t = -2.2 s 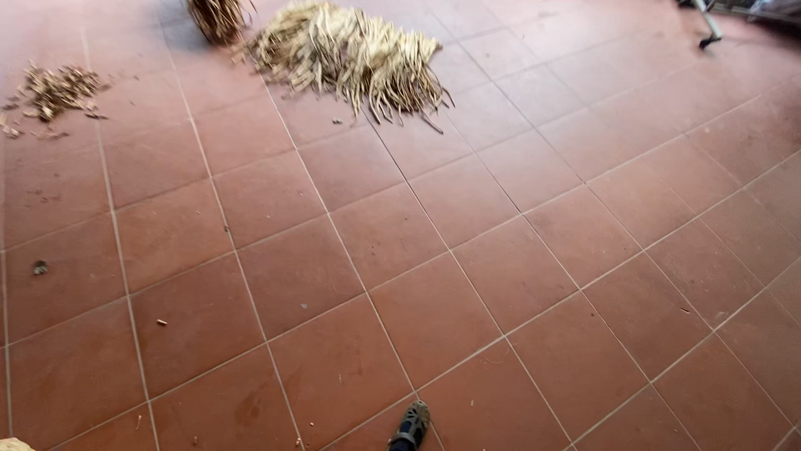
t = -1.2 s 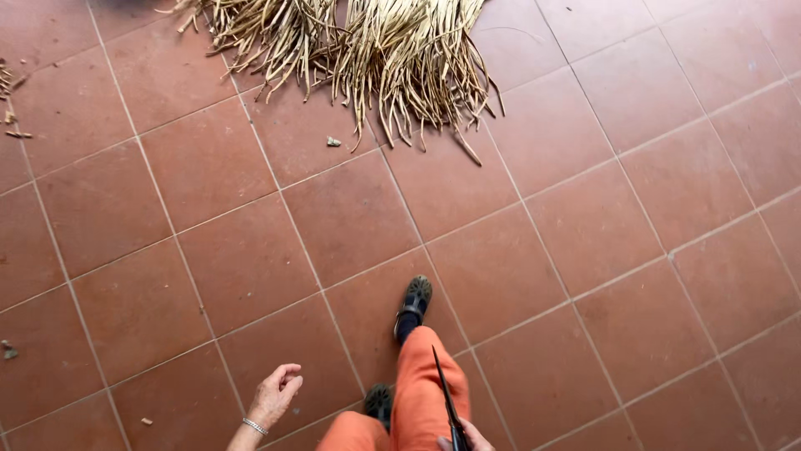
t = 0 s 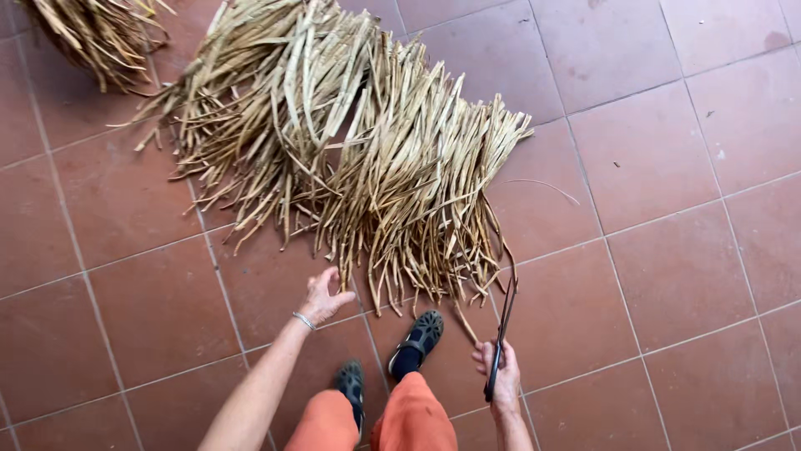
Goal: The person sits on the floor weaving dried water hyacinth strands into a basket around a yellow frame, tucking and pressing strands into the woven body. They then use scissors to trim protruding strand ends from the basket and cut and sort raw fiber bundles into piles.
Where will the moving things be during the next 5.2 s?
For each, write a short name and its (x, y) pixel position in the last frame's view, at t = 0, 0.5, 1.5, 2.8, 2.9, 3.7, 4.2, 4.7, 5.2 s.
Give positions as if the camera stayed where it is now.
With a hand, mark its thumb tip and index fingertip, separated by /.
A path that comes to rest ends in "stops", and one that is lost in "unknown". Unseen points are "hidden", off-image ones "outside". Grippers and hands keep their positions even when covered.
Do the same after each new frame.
black-handled scissors: (499, 341) (512, 235) (491, 200) (478, 211) (501, 213) (476, 279) (326, 357) outside outside
large bundle of dried hyacinth strands: (425, 175) (425, 175) (423, 181) (449, 204) (466, 205) (428, 264) (312, 351) outside outside
left hand: (365, 291)/(343, 254) (381, 189)/(351, 133) (388, 152)/(356, 141) (451, 223)/(440, 205) (465, 229)/(456, 201) (418, 310)/(420, 277) (306, 438)/(307, 398) outside outside
right hand: (487, 339)/(492, 332) (499, 224)/(507, 224) (474, 188)/(496, 189) (455, 202)/(467, 198) (479, 208)/(491, 206) (441, 293)/(460, 275) (318, 395)/(326, 354) outside outside

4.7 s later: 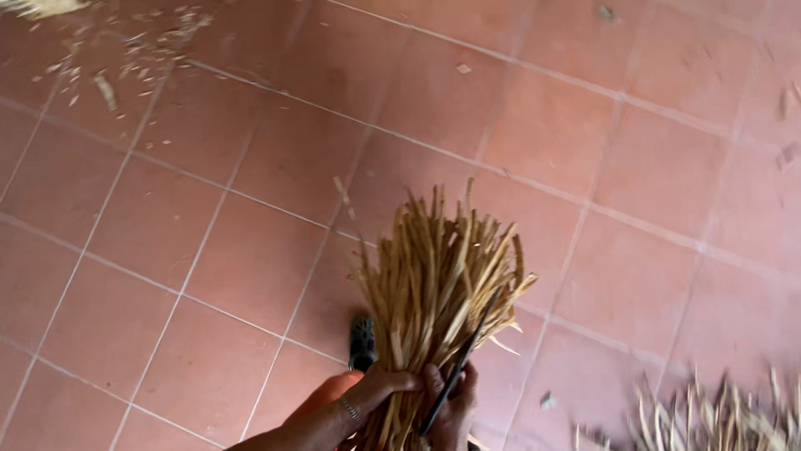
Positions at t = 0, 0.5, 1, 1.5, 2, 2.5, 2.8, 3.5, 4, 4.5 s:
black-handled scissors: (458, 368) (323, 240) (242, 74) outside outside outside outside outside outside outside
large bundle of dried hyacinth strands: (425, 319) (273, 229) (192, 57) outside outside outside outside outside (149, 15) (169, 27)
left hand: (417, 383)/(429, 368) (279, 259)/(298, 254) (193, 77)/(213, 83) outside outside outside outside outside outside/(171, 27) outside/(186, 30)
right hand: (433, 368)/(455, 356) (302, 255)/(330, 233) (221, 84)/(247, 73) outside outside outside outside outside outside outside

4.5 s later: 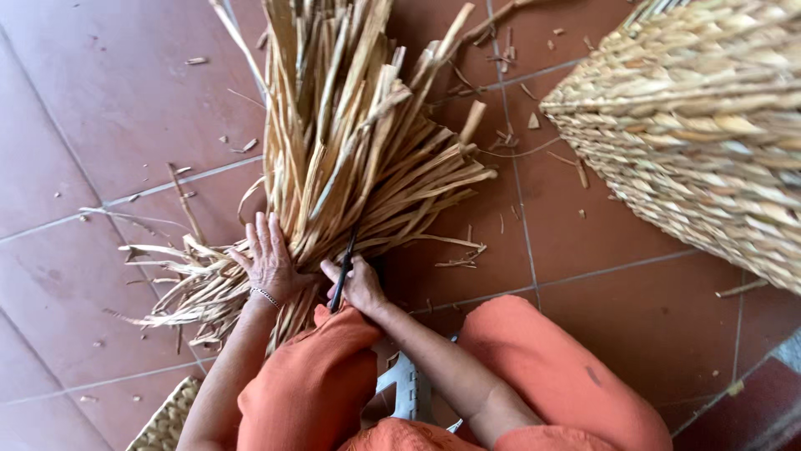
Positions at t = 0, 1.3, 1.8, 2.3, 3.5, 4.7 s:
black-handled scissors: (345, 266) (542, 349) outside outside (541, 417) (554, 345)
large bundle of dried hyacinth strands: (319, 194) (285, 226) (289, 208) stops
small bunch of dried hyacinth strands: hidden hidden hidden (483, 301) (481, 355) (461, 327)
left hand: (323, 279)/(270, 210) (305, 298)/(271, 270) (376, 360)/(377, 345) (484, 308)/(504, 295) (510, 359)/(510, 350) (459, 331)/(479, 324)
right hand: (322, 259)/(334, 260) (512, 351)/(534, 326) (647, 450)/(701, 440) (544, 446)/(575, 438) outside/(522, 393) (520, 350)/(532, 332)

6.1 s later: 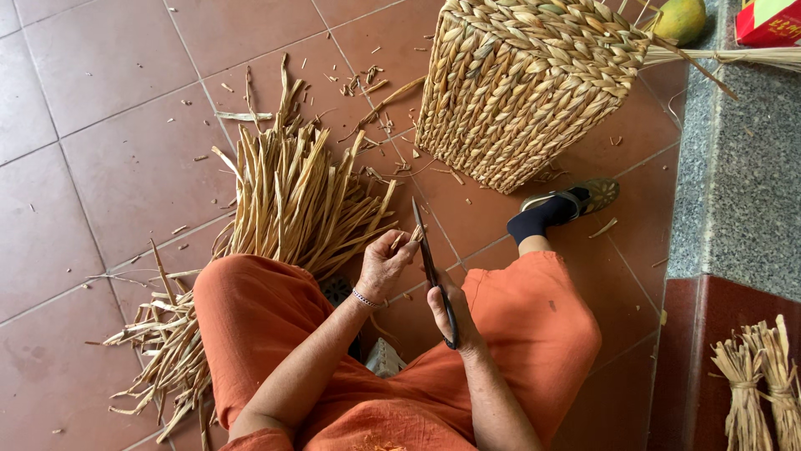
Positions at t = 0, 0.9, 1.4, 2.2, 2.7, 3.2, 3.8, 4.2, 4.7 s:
black-handled scissors: (431, 269) (459, 262) (437, 271) (461, 272) (459, 274) (493, 272) (456, 275) stops
small bunch of dried hyacinth strands: (394, 253) (310, 227) (294, 210) (428, 245) (429, 248) (380, 233) (338, 236) (383, 245) (406, 257)
left hand: (414, 244)/(414, 246) (311, 192)/(315, 205) (296, 178)/(303, 182) (451, 241)/(449, 250) (455, 242)/(450, 255) (398, 228)/(392, 229) (345, 218)/(343, 211) (402, 222)/(403, 221) (427, 241)/(432, 254)
right hand: (432, 287)/(422, 268) (457, 269)/(440, 270) (433, 279)/(424, 277) (457, 287)/(453, 271) (458, 284)/(455, 275) (493, 279)/(470, 280) (455, 278)/(441, 278) (451, 276)/(441, 271) (454, 280)/(449, 267)

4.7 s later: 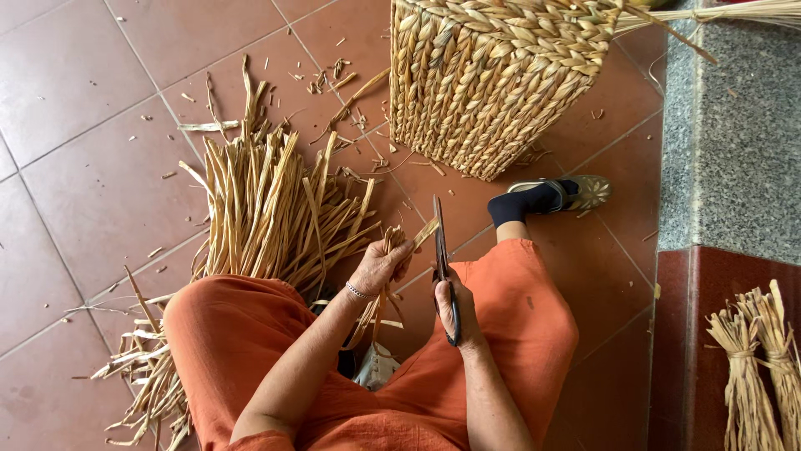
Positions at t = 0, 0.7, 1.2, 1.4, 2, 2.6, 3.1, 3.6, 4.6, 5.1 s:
black-handled scissors: (443, 268) (451, 273) (440, 271) (430, 275) (434, 270) (445, 271) (466, 269) (479, 275) (731, 391) (662, 367)
small bunch of dried hyacinth strands: (388, 261) (373, 264) (316, 225) (319, 223) (385, 243) (406, 258) (417, 263) (435, 289) (536, 271) (485, 271)
left hand: (408, 243)/(415, 255) (386, 223)/(398, 233) (324, 201)/(320, 200) (326, 208)/(324, 197) (407, 218)/(405, 221) (433, 237)/(426, 245) (448, 241)/(442, 248) (464, 270)/(456, 229) (417, 212)/(425, 190) (463, 292)/(486, 283)
right hand: (440, 279)/(434, 265) (447, 278)/(439, 276) (437, 277)/(425, 278) (426, 282)/(419, 280) (431, 277)/(424, 267) (442, 281)/(436, 268) (449, 276)/(451, 270) (454, 286)/(476, 268) (679, 354)/(710, 356) (612, 347)/(646, 339)

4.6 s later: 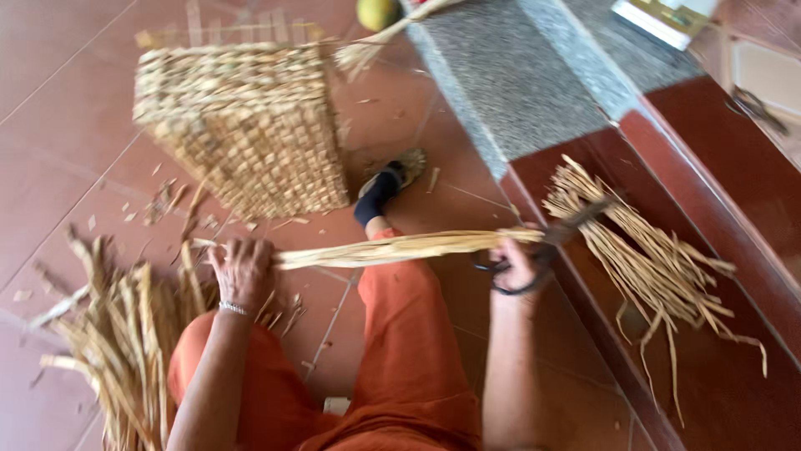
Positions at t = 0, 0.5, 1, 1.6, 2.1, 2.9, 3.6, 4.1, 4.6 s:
black-handled scissors: (546, 244) (482, 258) (440, 307) (371, 292) (362, 298) (397, 286) (404, 277) (388, 286) (395, 288)
small bunch of dried hyacinth strands: (382, 249) (339, 273) (281, 296) (228, 290) (271, 287) (308, 296) (328, 318) (334, 333) (311, 287)
left hand: (272, 264)/(266, 242) (311, 299)/(334, 281) (194, 255)/(211, 246) (238, 276)/(257, 273) (284, 282)/(300, 287) (310, 302)/(319, 312) (308, 319)/(329, 327) (310, 319)/(344, 346) (333, 282)/(343, 275)
right hand: (503, 243)/(524, 231) (447, 267)/(466, 246) (411, 324)/(422, 301) (369, 308)/(365, 278) (365, 317)/(354, 292) (405, 303)/(385, 277) (416, 292)/(391, 277) (395, 296)/(376, 288) (365, 326)/(377, 290)

